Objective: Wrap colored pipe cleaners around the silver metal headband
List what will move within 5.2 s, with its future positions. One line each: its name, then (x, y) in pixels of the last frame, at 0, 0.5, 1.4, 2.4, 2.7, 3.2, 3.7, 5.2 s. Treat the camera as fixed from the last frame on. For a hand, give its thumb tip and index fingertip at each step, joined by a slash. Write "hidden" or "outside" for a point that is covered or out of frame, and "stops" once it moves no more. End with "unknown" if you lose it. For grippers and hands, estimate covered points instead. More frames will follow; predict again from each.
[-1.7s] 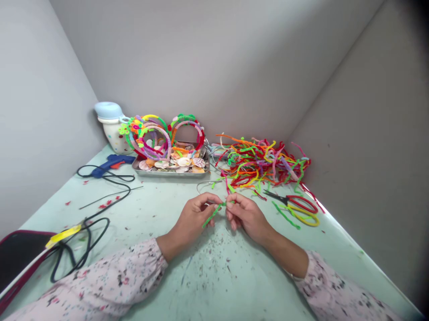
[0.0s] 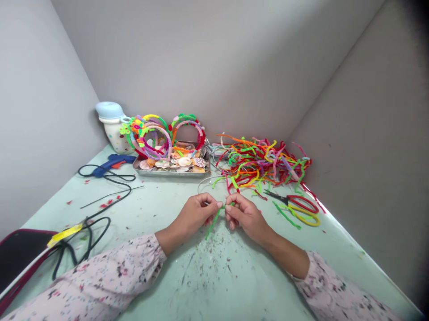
green pipe cleaner: (214, 219) (217, 219) (217, 215) (220, 208) (221, 207) stops

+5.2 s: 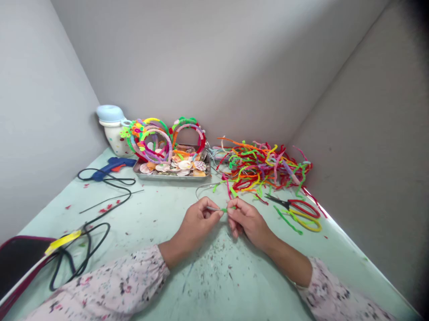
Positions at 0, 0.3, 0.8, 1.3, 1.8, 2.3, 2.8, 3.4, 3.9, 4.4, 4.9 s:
left hand: (222, 212)/(217, 214) (223, 212)/(217, 213) (223, 212)/(218, 214) (223, 210)/(217, 206) (222, 211)/(218, 207) (222, 211)/(219, 206) (222, 211)/(219, 206) (222, 211)/(216, 193) (217, 207)/(223, 203) stops

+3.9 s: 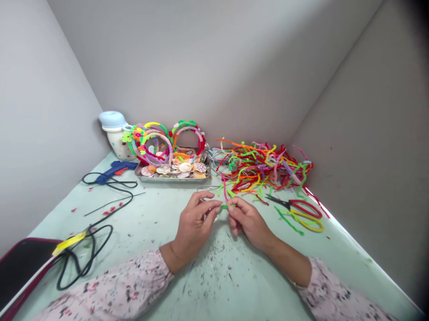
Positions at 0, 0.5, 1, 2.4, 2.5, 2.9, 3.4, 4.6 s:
left hand: (216, 209)/(223, 204) (219, 212)/(224, 206) (218, 211)/(223, 205) (217, 210)/(223, 205) (216, 210)/(223, 205) (217, 209)/(220, 200) (219, 208)/(219, 213) (218, 206)/(214, 217)

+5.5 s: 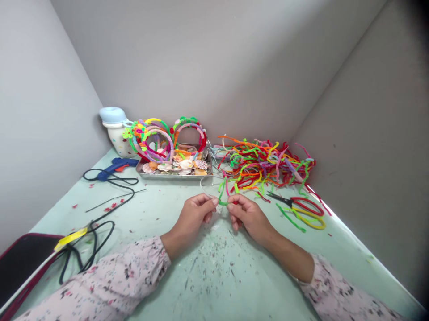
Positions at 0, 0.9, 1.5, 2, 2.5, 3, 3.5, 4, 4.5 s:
left hand: (218, 200)/(215, 209) (215, 197)/(215, 207) (218, 197)/(217, 209) (218, 199)/(214, 210) (217, 199)/(214, 209) (217, 197)/(217, 206) (219, 200)/(218, 207) (221, 201)/(221, 208) (220, 203)/(221, 195)

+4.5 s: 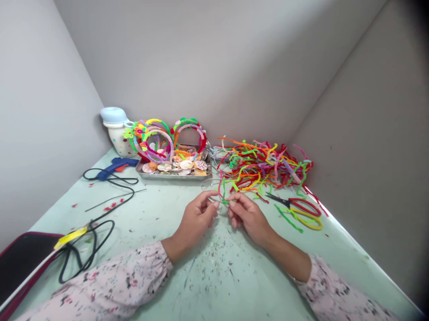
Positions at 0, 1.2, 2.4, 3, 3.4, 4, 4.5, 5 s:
green pipe cleaner: (224, 199) (223, 201) (225, 202) (222, 208) (221, 205) (218, 208) (219, 211) (220, 216)
left hand: (220, 203)/(221, 195) (221, 205)/(222, 205) (221, 205)/(223, 202) (221, 205)/(224, 206) (221, 207)/(225, 204) (221, 200)/(217, 213) stops

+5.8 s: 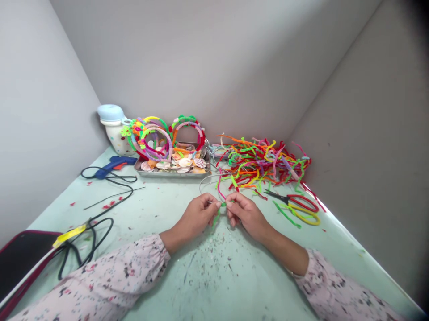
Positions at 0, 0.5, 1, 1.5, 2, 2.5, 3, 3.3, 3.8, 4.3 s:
green pipe cleaner: (219, 213) (219, 212) (221, 210) (222, 205) stops

